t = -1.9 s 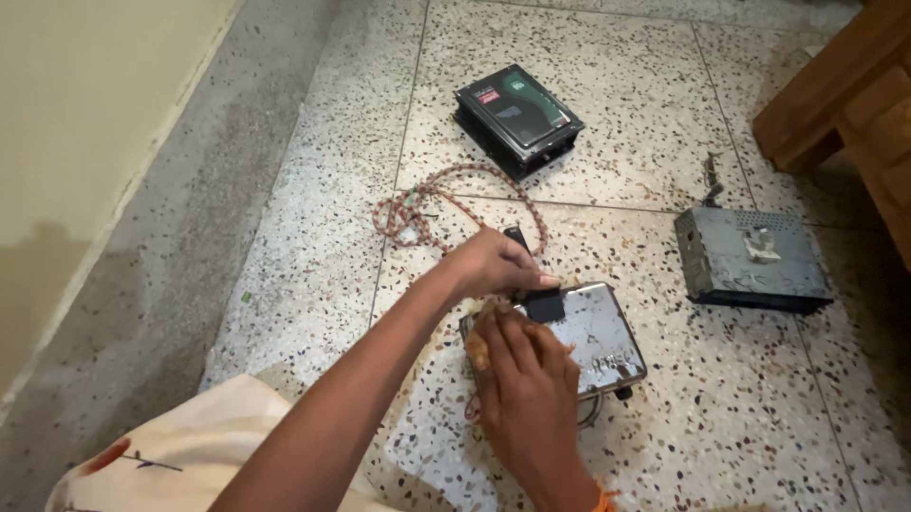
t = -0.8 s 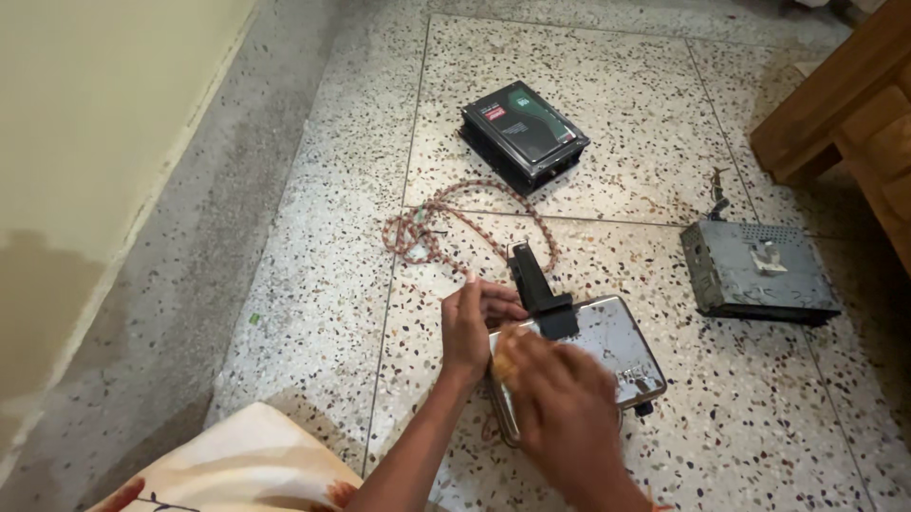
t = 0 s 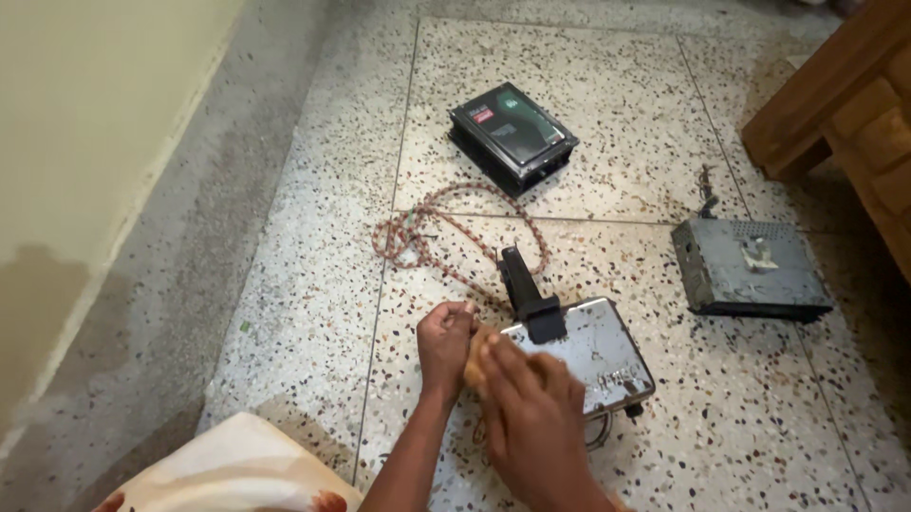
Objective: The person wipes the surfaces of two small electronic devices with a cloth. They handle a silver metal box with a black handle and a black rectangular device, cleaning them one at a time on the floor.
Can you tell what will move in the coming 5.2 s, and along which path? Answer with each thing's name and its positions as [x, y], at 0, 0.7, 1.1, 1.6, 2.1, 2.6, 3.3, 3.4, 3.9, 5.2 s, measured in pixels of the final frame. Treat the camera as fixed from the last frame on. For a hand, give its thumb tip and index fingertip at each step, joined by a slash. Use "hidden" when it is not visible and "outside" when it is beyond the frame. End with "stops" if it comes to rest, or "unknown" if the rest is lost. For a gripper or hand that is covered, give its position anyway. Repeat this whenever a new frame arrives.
silver metal box with black handle: [561, 364] [556, 361] [557, 360] [562, 377] [546, 369] [542, 351] [545, 353] [541, 351] [540, 355] [540, 359]
orange-brown cloth: [480, 360] [490, 351] [497, 353] [528, 377] [621, 353] [548, 352] [479, 330] [497, 338] [493, 322] [482, 365]
left hand: [469, 303]/[475, 312] [466, 304]/[471, 311] [465, 308]/[470, 312] [465, 313]/[457, 342] [497, 363]/[482, 368] [448, 316]/[463, 323] [457, 315]/[462, 319] [458, 309]/[470, 324] stops
right hand: [487, 384]/[487, 347] [496, 384]/[494, 346] [502, 387]/[500, 352] [530, 398]/[529, 369] [618, 371]/[638, 342] [546, 391]/[555, 363] [491, 366]/[482, 332] [504, 363]/[499, 331] [495, 352]/[485, 327] [490, 399]/[478, 362]

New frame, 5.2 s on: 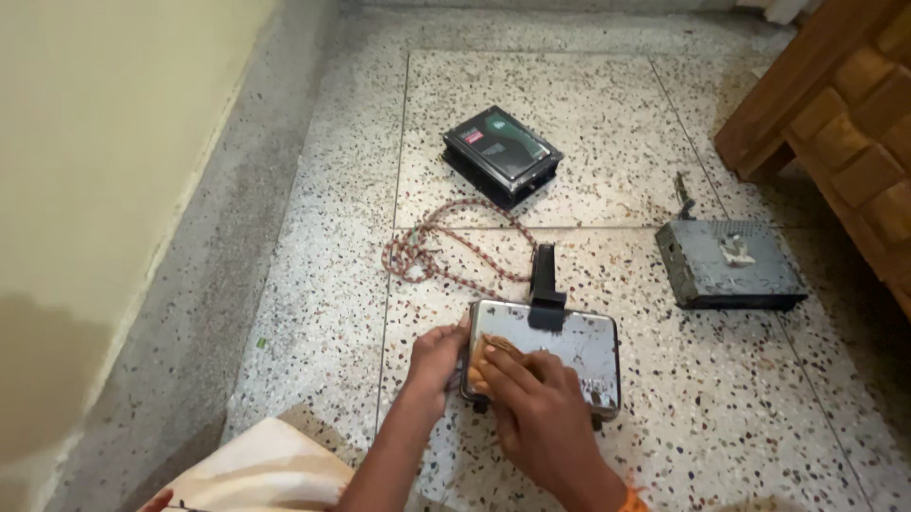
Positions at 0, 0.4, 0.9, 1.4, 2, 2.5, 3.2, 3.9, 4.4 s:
orange-brown cloth: [488, 364] [513, 380] [499, 340] [501, 334] [499, 363] [508, 340] [499, 346] [488, 333] [484, 348]
left hand: [466, 321]/[471, 335] [495, 301]/[494, 294] [493, 300]/[495, 296] [490, 299]/[492, 295] stops
right hand: [498, 395]/[484, 362] [526, 409]/[513, 373] [509, 372]/[494, 330] [507, 372]/[496, 339] [518, 396]/[495, 359] [521, 372]/[500, 331] [518, 386]/[493, 340] [496, 374]/[481, 333] [507, 381]/[474, 344]

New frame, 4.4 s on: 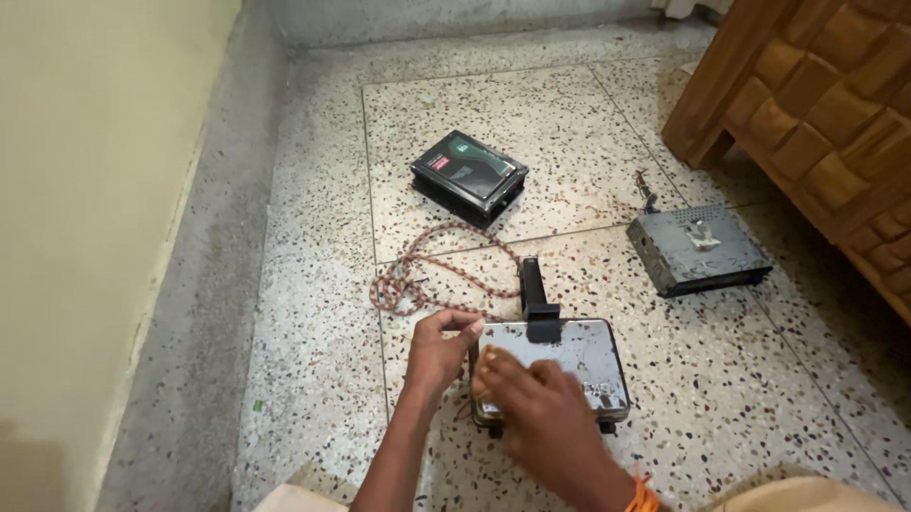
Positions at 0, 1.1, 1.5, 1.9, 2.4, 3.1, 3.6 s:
silver metal box with black handle: [548, 370] [547, 371] [550, 371] [551, 367] [529, 368] [532, 353] [530, 353]
orange-brown cloth: [488, 373] [493, 366] [508, 369] [516, 362] [504, 372] [567, 369] [528, 401]
left hand: [481, 322]/[480, 320] [480, 324]/[480, 323] [484, 320]/[480, 320] [481, 321]/[483, 316] [455, 363]/[451, 352] [536, 278]/[511, 280] [523, 283]/[509, 282]
right hand: [517, 402]/[478, 371] [507, 406]/[487, 362] [511, 401]/[496, 366] [525, 381]/[505, 350] [521, 386]/[501, 365] [582, 405]/[561, 377] [539, 435]/[531, 415]

